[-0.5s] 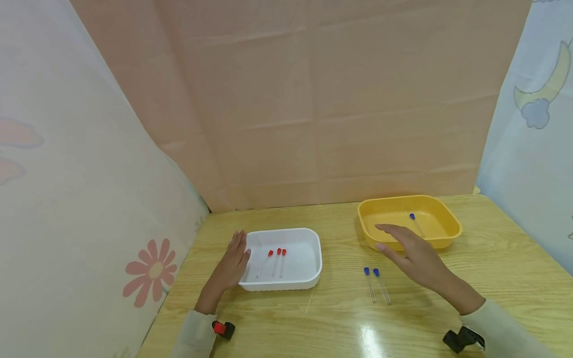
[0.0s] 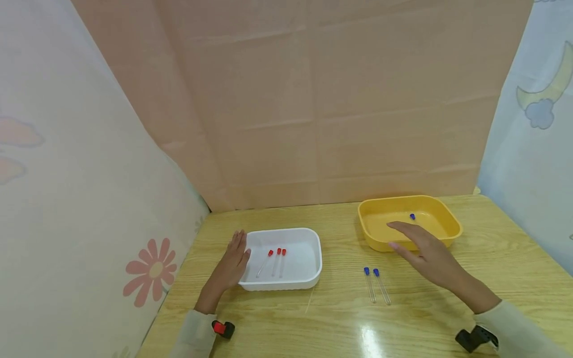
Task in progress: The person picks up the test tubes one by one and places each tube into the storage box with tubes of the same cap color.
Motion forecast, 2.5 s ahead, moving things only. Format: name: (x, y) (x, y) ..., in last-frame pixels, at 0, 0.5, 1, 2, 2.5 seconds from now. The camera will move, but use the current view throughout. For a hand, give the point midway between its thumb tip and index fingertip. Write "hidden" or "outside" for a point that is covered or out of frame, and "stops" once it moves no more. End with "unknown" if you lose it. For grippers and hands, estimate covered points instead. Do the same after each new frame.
right hand: (397, 238) (412, 234) (422, 228) (435, 215) (440, 209)

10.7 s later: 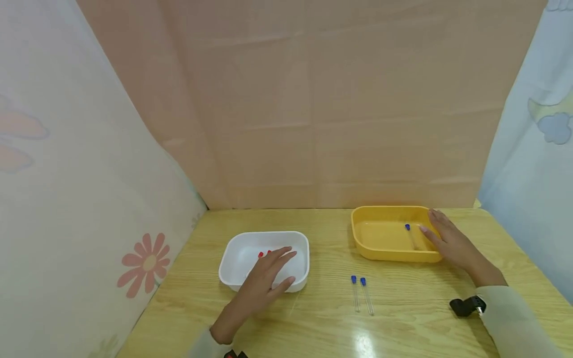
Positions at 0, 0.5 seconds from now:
left hand: (300, 268) (318, 283)

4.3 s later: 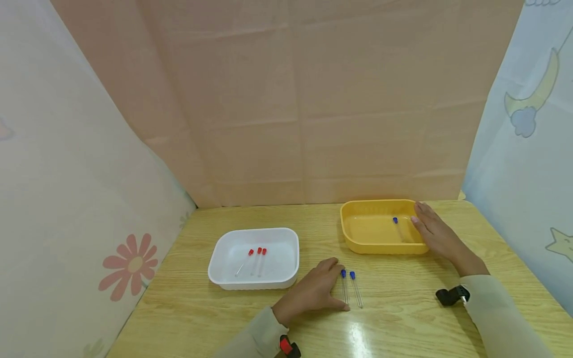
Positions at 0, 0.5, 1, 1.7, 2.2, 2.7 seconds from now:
clear test tube with blue cap: (346, 288) (345, 290) (348, 288) (352, 284) (351, 276) (356, 270)
left hand: (354, 291) (353, 293) (356, 293) (359, 287) (359, 278) (363, 272)

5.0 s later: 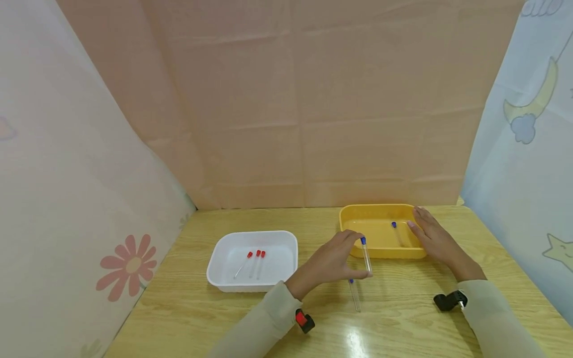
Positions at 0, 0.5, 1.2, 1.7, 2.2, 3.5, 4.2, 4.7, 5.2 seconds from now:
clear test tube with blue cap: (367, 257) (372, 254) (377, 250) (378, 246) (382, 244) (383, 237) (381, 235) stops
left hand: (375, 258) (380, 256) (384, 251) (386, 248) (389, 245) (391, 238) (390, 235) stops

